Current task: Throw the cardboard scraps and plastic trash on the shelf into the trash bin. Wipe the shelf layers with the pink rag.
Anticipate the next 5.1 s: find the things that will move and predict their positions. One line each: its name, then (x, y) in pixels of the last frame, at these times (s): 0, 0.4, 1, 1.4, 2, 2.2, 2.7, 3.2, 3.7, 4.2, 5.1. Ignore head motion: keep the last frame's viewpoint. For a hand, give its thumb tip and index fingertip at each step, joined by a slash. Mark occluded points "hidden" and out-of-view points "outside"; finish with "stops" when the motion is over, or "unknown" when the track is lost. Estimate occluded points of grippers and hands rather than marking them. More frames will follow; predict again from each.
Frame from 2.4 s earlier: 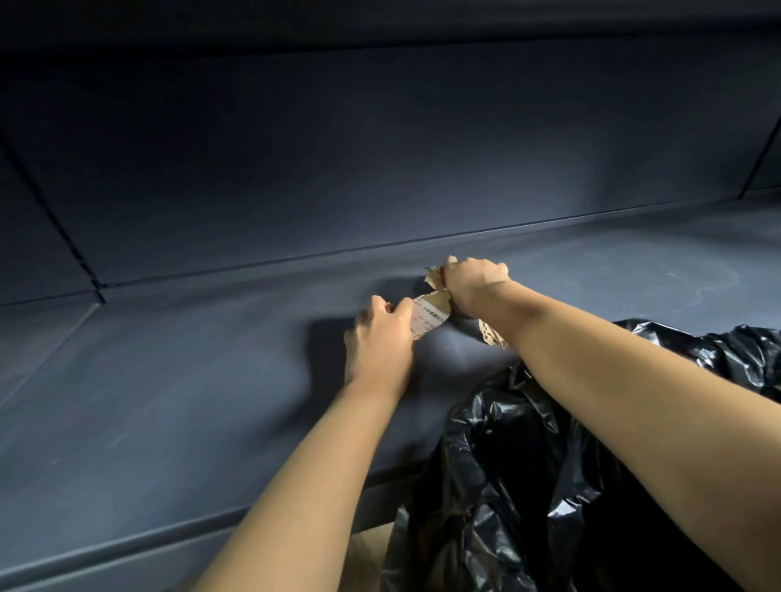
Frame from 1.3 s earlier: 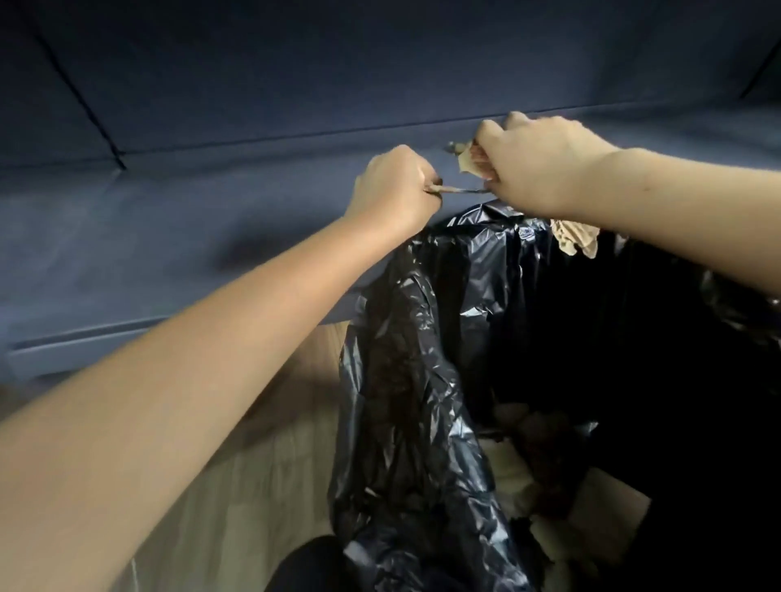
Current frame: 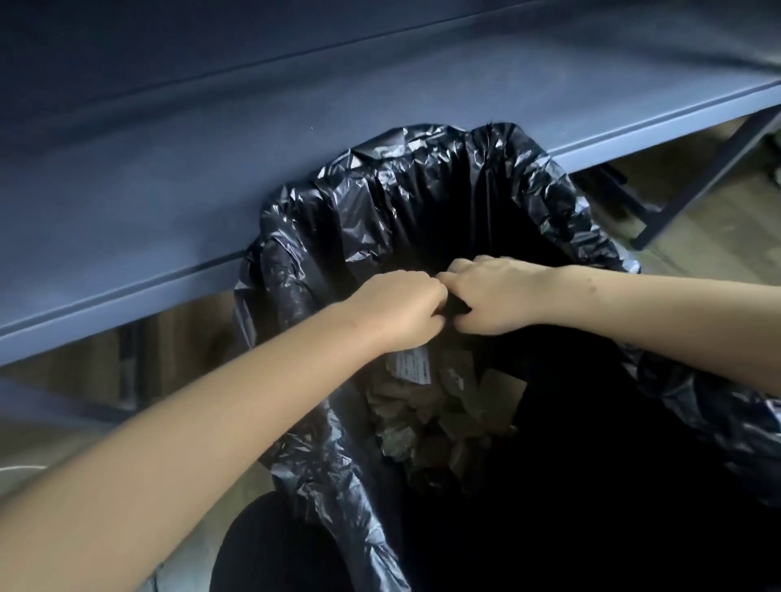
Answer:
left hand: (444, 311)/(437, 309) (464, 261)/(456, 234) unknown
right hand: (445, 318)/(427, 287) (455, 271)/(444, 237) unknown

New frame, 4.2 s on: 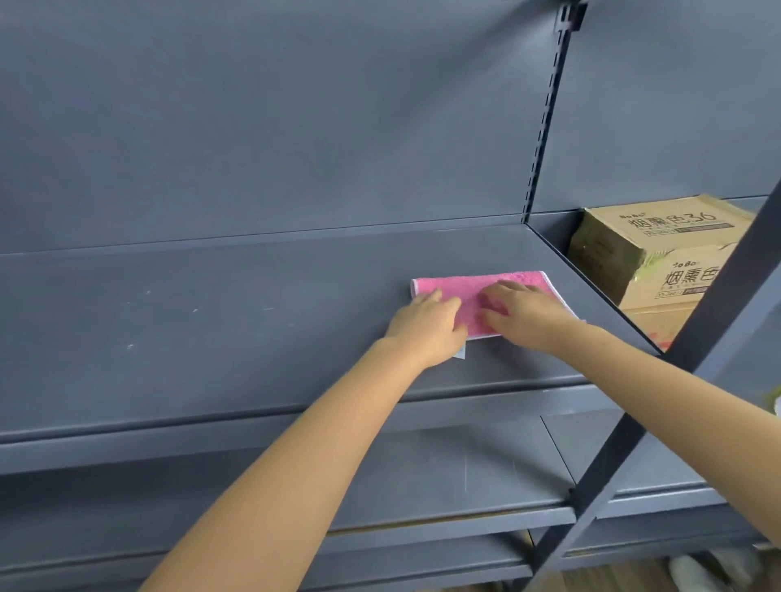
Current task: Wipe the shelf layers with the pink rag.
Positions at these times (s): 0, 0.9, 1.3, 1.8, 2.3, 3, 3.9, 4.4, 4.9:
pink rag: (488, 304) (483, 292) (481, 270) (480, 246) (479, 241) (491, 268) (490, 366) (383, 330) (364, 276)
left hand: (459, 323)/(446, 319) (471, 286)/(458, 265) (468, 265)/(459, 246) (469, 243)/(458, 229) (467, 245)/(456, 224) (477, 262)/(466, 245) (465, 357)/(446, 314) (360, 324)/(354, 290) (346, 269)/(343, 249)
right hand: (481, 309)/(477, 293) (481, 291)/(486, 270) (479, 267)/(485, 249) (476, 246)/(481, 230) (476, 239)/(480, 225) (488, 266)/(495, 247) unknown

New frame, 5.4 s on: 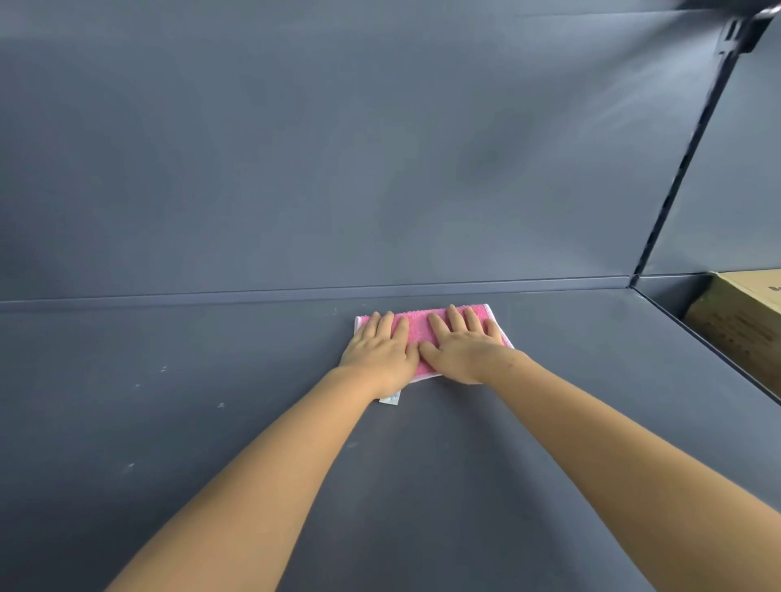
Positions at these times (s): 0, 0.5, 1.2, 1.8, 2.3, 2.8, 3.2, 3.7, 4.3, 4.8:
pink rag: (430, 343) (428, 343) (382, 355) (287, 507) (266, 541) (279, 439) (301, 371) (301, 361) (279, 459) (277, 464)
left hand: (410, 338)/(401, 310) (411, 338)/(401, 310) (360, 349)/(354, 318) (251, 525)/(260, 487) (233, 497)/(233, 494) (255, 431)/(255, 366) (274, 370)/(274, 330) (276, 360)/(275, 324) (254, 453)/(248, 386) (248, 459)/(249, 392)
right hand: (420, 339)/(429, 312) (420, 339)/(429, 311) (373, 352)/(387, 320) (247, 520)/(325, 414) unknown

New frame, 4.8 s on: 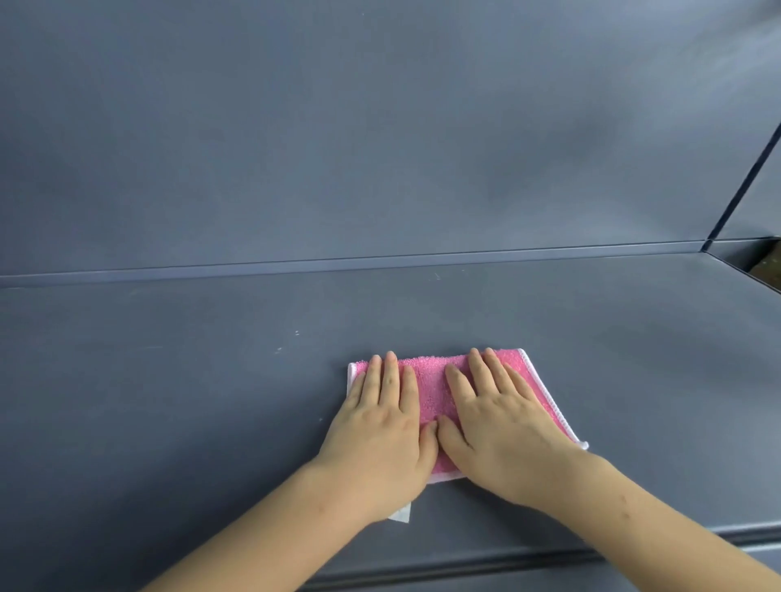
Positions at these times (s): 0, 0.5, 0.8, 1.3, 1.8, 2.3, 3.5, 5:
pink rag: (450, 414) (421, 327) (413, 305) (409, 293) (409, 292) (407, 292) (307, 463) (306, 312)
left hand: (424, 410)/(403, 350) (398, 326)/(384, 291) (391, 302)/(379, 273) (391, 291)/(379, 264) (391, 292)/(378, 263) (392, 291)/(379, 263) (266, 436)/(253, 445) (281, 309)/(280, 281)
right hand: (436, 406)/(446, 353) (410, 321)/(418, 290) (403, 299)/(410, 275) (402, 287)/(408, 267) (403, 289)/(408, 266) (405, 288)/(411, 265) (286, 475)/(323, 458) (293, 307)/(310, 281)

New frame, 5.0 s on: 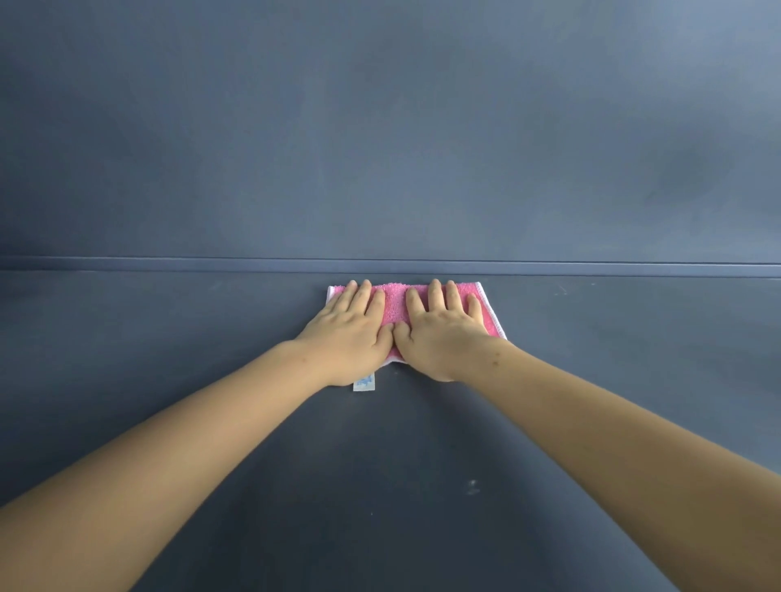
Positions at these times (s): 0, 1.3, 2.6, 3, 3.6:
pink rag: (409, 323) (406, 302) (319, 405) (188, 513) (220, 350)
left hand: (384, 320)/(378, 284) (387, 300)/(381, 277) (288, 401)/(281, 336) unknown
right hand: (398, 318)/(410, 285) (399, 297)/(407, 271) (298, 399)/(321, 338) (163, 483)/(221, 486) (193, 343)/(226, 300)

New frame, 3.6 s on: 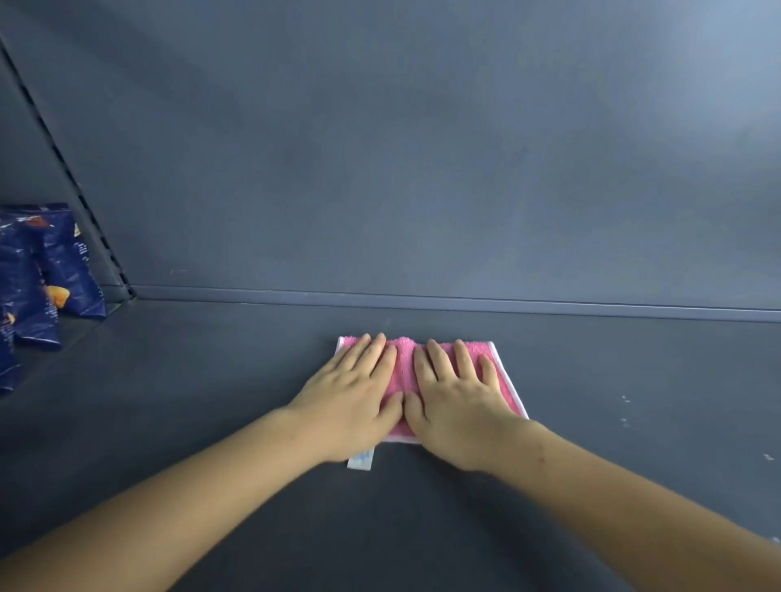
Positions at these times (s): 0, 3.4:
pink rag: (421, 389) (125, 502)
left hand: (396, 382)/(392, 329) (87, 513)/(99, 434)
right hand: (404, 383)/(414, 338) (28, 531)/(94, 422)

